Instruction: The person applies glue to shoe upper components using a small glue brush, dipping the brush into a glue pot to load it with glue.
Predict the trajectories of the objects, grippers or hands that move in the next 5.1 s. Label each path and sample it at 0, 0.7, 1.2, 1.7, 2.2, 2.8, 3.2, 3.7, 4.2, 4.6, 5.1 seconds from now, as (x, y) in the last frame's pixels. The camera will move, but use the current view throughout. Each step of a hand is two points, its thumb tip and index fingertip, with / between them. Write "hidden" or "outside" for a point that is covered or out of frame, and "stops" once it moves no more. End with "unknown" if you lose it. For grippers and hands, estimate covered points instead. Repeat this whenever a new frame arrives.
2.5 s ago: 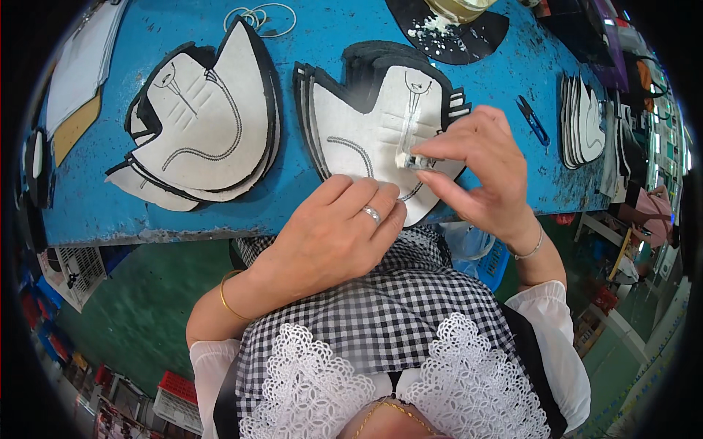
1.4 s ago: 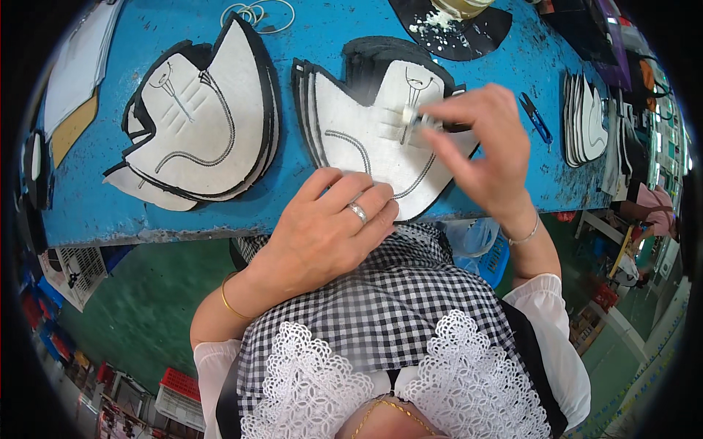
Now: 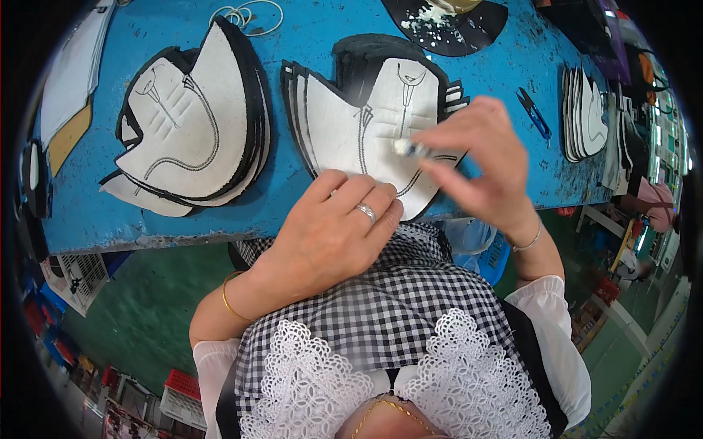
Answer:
small glue brush: (417, 150) outside (407, 125) (411, 143) (441, 109) (401, 119) outside outside (412, 126) (414, 150) (458, 111)
white shoe upper with black edge: (382, 140) (183, 125) (181, 136) (181, 136) hidden hidden hidden hidden hidden hidden hidden
white shoe upper with black edge: hidden (377, 143) (377, 143) (377, 143) (183, 129) (180, 132) (180, 132) hidden hidden hidden hidden
white shoe upper with black edge: hidden hidden hidden hidden (372, 142) (372, 142) (377, 160) (179, 129) (179, 129) (179, 129) hidden
white shoe upper with black edge: hidden hidden hidden hidden hidden hidden hidden (380, 145) (380, 145) (380, 145) (210, 154)
left hand: (377, 231)/(396, 205) (252, 191)/(253, 165) (370, 234)/(387, 205) (372, 219)/(394, 195) (245, 198)/(242, 171) (367, 226)/(381, 203) (382, 236)/(403, 217) (278, 205)/(287, 183) (377, 231)/(394, 202) (376, 229)/(395, 202) (237, 221)/(239, 195)
right hand: (428, 155)/(434, 135) (501, 1)/outside (411, 129)/(415, 108) (418, 156)/(422, 136) (449, 114)/(451, 97) (403, 130)/(408, 113) (488, 6)/outside (499, 5)/outside (416, 133)/(417, 109) (419, 153)/(421, 135) (471, 112)/(473, 91)

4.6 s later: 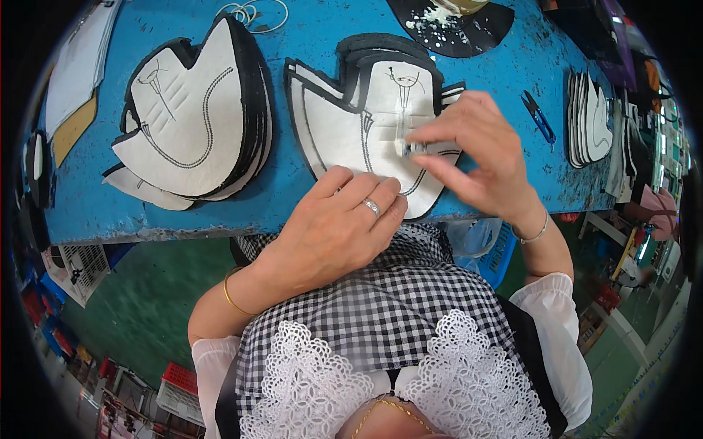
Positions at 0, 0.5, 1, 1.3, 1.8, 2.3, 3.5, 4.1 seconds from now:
small glue brush: (415, 147) (461, 108) (401, 84) (406, 138) outside (433, 94) (442, 100) (397, 119)
white shoe upper with black edge: (381, 143) (210, 148) (188, 128) (188, 128) (188, 128) hidden hidden hidden
white shoe upper with black edge: hidden (375, 142) (375, 142) (375, 142) (270, 156) (173, 128) hidden hidden
white shoe upper with black edge: hidden hidden hidden hidden hidden (377, 139) (183, 122) (181, 121)
left hand: (376, 227)/(395, 200) (236, 214)/(237, 188) (368, 231)/(384, 199) (370, 218)/(386, 194) (278, 276)/(284, 274) (359, 231)/(375, 208) (238, 198)/(241, 187) (364, 211)/(383, 187)
right hand: (421, 151)/(423, 132) (474, 109)/(476, 89) (401, 101)/(407, 79) (411, 158)/(412, 136) outside (446, 96)/(446, 79) (455, 103)/(458, 86) (401, 125)/(404, 108)

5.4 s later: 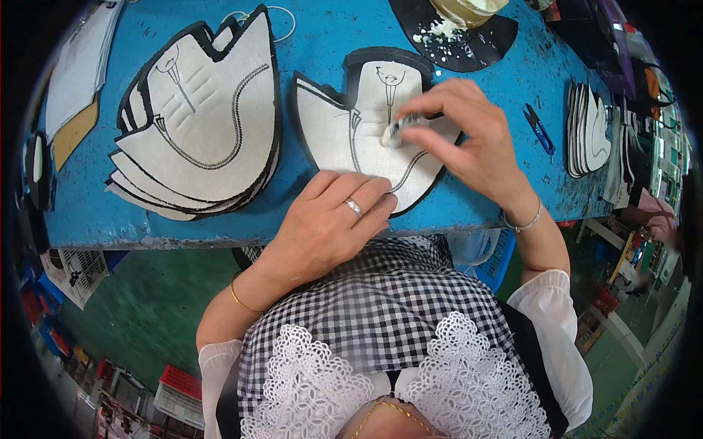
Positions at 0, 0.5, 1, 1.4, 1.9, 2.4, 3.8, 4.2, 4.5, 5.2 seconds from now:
small glue brush: (400, 130) (423, 126) (430, 112) (403, 80) (488, 85) (405, 126) (498, 36) stops
white shoe upper with black edge: (373, 140) (373, 140) (200, 124) (197, 133) (197, 133) hidden hidden hidden hidden hidden
white shoe upper with black edge: hidden hidden (375, 138) (375, 138) (375, 174) (197, 129) hidden hidden hidden hidden
white shoe upper with black edge: hidden hidden hidden hidden (389, 78) (389, 78) (243, 108) (208, 109) hidden hidden
stack of black and white shoe uppers: (198, 133) (198, 133) (198, 133) (198, 133) (198, 133) (198, 133) (198, 133) (215, 110) (199, 122) (202, 108)
left hand: (376, 229)/(388, 201) (377, 217)/(395, 194) (273, 211)/(272, 183) (362, 222)/(378, 193) (381, 251)/(404, 234) (348, 238)/(361, 212) (270, 217)/(282, 200) (134, 238)/(126, 202) (142, 205)/(145, 179) (183, 211)/(149, 163)
right hand: (409, 130)/(409, 109) (434, 131)/(438, 110) (434, 121)/(435, 102) (401, 94)/(407, 74) (483, 101)/(490, 79) (409, 128)/(410, 109) (496, 53)/(505, 39) (285, 68)/(291, 32) (208, 113)/(211, 58) (241, 177)/(233, 59)

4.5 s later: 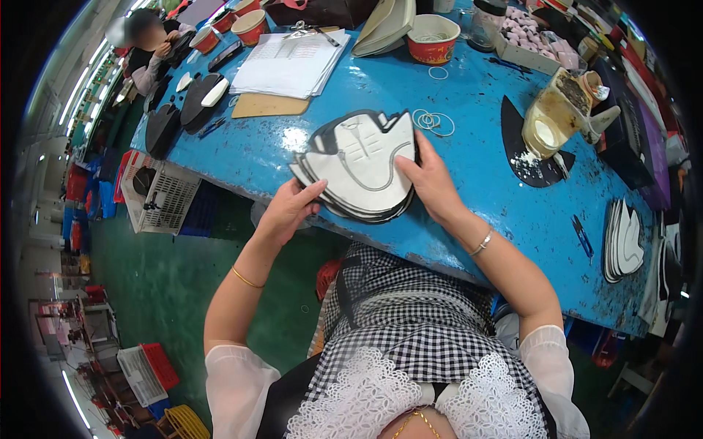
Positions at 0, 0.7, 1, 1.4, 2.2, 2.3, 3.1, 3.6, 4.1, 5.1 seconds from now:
stack of black and white shoe uppers: (360, 167) (373, 158) (383, 213) (489, 232) (641, 295) (637, 305) hidden hidden hidden (640, 295)
stack of black and white shoe uppers: hidden hidden hidden hidden hidden hidden (513, 326) (504, 322) (510, 316) (540, 362)
clear plastic bag: (507, 327) (507, 327) (507, 327) (507, 327) (507, 327) (507, 327) (525, 355) (537, 360) (534, 357) (511, 343)
left hand: (319, 180)/(320, 171) (350, 200)/(341, 161) (343, 200)/(359, 185) (453, 263)/(459, 218) (479, 272)/(484, 276) (493, 299)/(501, 299) (507, 353)/(510, 350) (517, 349)/(527, 339) (517, 336)/(524, 322) (532, 338)/(539, 316)
right hand: (397, 156)/(404, 129) (417, 190)/(422, 135) (437, 225)/(436, 169) (541, 265)/(540, 232) (639, 304)/(636, 303) (635, 320)/(634, 322) (507, 332)/(505, 326) (494, 327)/(488, 330) (515, 328)/(510, 327) (548, 383)/(546, 357)

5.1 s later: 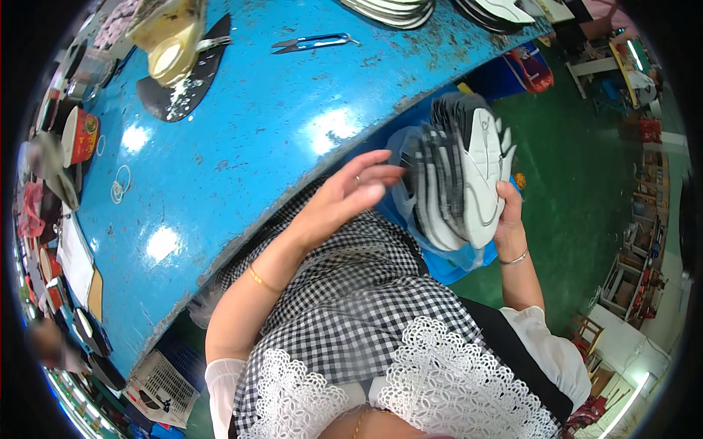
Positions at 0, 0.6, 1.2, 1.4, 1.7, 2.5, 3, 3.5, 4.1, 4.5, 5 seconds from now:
small glue brush: (213, 43) (213, 43) (213, 43) (213, 43) (213, 43) (213, 43) (213, 43) (223, 40) (210, 24) (172, 43) (178, 41)
stack of black and white shoe uppers: (459, 176) (179, 219) (160, 270) (186, 288) (161, 294) (135, 245) (187, 219) (177, 210) (179, 203) (208, 193) (217, 194)
white rubber band: hidden (209, 253) (147, 261) (135, 240) (113, 210) hidden hidden hidden hidden hidden hidden
white shoe upper with black edge: hidden hidden hidden hidden hidden hidden hidden (176, 211) (179, 203) (205, 194) (215, 195)
left hand: (385, 196)/(384, 153) (173, 259)/(181, 217) (159, 300)/(157, 270) (181, 315)/(175, 278) (162, 325)/(160, 285) (165, 283)/(153, 253) (189, 251)/(166, 223) (176, 223)/(172, 209) (176, 239)/(133, 223) (252, 260)/(221, 199) (244, 266)/(219, 221)
right hand: (495, 186)/(461, 163) (276, 259)/(231, 179) (167, 242)/(171, 236) (121, 208)/(128, 205) (104, 200)/(111, 196) (174, 265)/(151, 202) (233, 205)/(208, 175) (232, 44)/(238, 29) (216, 15)/(217, 18) (173, 30)/(173, 28) (178, 40)/(175, 35)

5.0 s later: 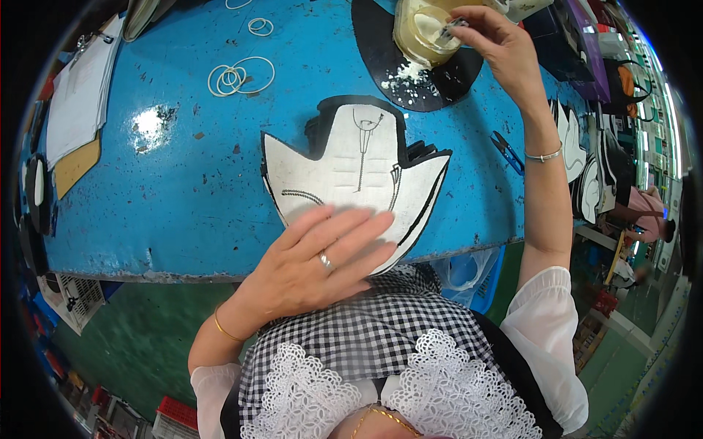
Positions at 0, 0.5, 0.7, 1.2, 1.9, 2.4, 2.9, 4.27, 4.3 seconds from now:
small glue brush: (451, 30) (467, 58) (401, 173) (372, 171) (422, 163) (377, 150) (470, 54) (369, 187) (367, 200)
white shoe upper with black edge: (354, 187) (354, 187) (354, 187) (354, 187) (202, 193) (205, 202) stops
white shoe upper with black edge: hidden hidden hidden hidden (357, 201) (357, 201) (352, 207) (200, 189) (200, 189)
left hand: (360, 287)/(388, 249) (365, 285)/(378, 261) (368, 284)/(380, 260) (363, 281)/(374, 260) (229, 243)/(229, 222) (364, 285)/(381, 256) (350, 281)/(376, 259) (347, 283)/(359, 268) (347, 283)/(359, 268)
right hand: (453, 29)/(451, 19) (482, 58)/(477, 40) (411, 169)/(413, 143) (381, 181)/(385, 159) (444, 158)/(443, 130) (381, 159)/(381, 137) (481, 60)/(477, 47) (383, 192)/(381, 172) (382, 202)/(379, 184)

